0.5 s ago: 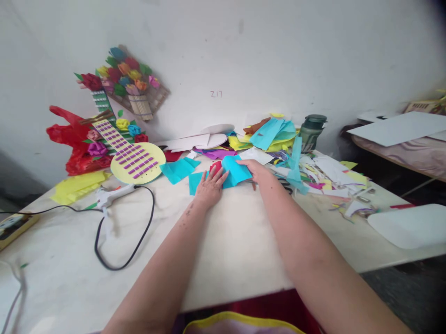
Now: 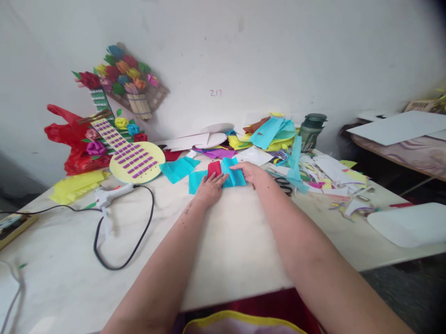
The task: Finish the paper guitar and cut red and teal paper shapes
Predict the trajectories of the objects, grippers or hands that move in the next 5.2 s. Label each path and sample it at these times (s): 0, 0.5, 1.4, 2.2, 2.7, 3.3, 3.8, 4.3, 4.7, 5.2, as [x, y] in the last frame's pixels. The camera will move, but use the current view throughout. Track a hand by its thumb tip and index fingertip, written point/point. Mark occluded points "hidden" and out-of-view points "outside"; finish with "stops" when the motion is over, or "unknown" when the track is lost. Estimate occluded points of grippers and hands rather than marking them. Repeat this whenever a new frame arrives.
long teal paper strip: [229, 173] [231, 171] [237, 171] [242, 172] [238, 173] [235, 172] [220, 180] [233, 176] stops
small red paper piece: [214, 169] [214, 170] [214, 170] [213, 177] [211, 177] [213, 173] [216, 168] [201, 176] [200, 179] [204, 181]
left hand: [220, 186]/[227, 174] [221, 186]/[228, 174] [221, 187]/[228, 177] [182, 178]/[183, 174] [193, 181]/[182, 184] [191, 180]/[187, 175] [192, 181]/[195, 178] [196, 172]/[195, 180] [195, 179]/[194, 182] [200, 180]/[199, 179]
right hand: [228, 166]/[226, 167] [234, 166]/[237, 162] [271, 153]/[268, 150] [214, 172]/[214, 170] [206, 185]/[208, 172] [212, 180]/[213, 180] [218, 164]/[220, 166] [200, 178]/[204, 179] stops

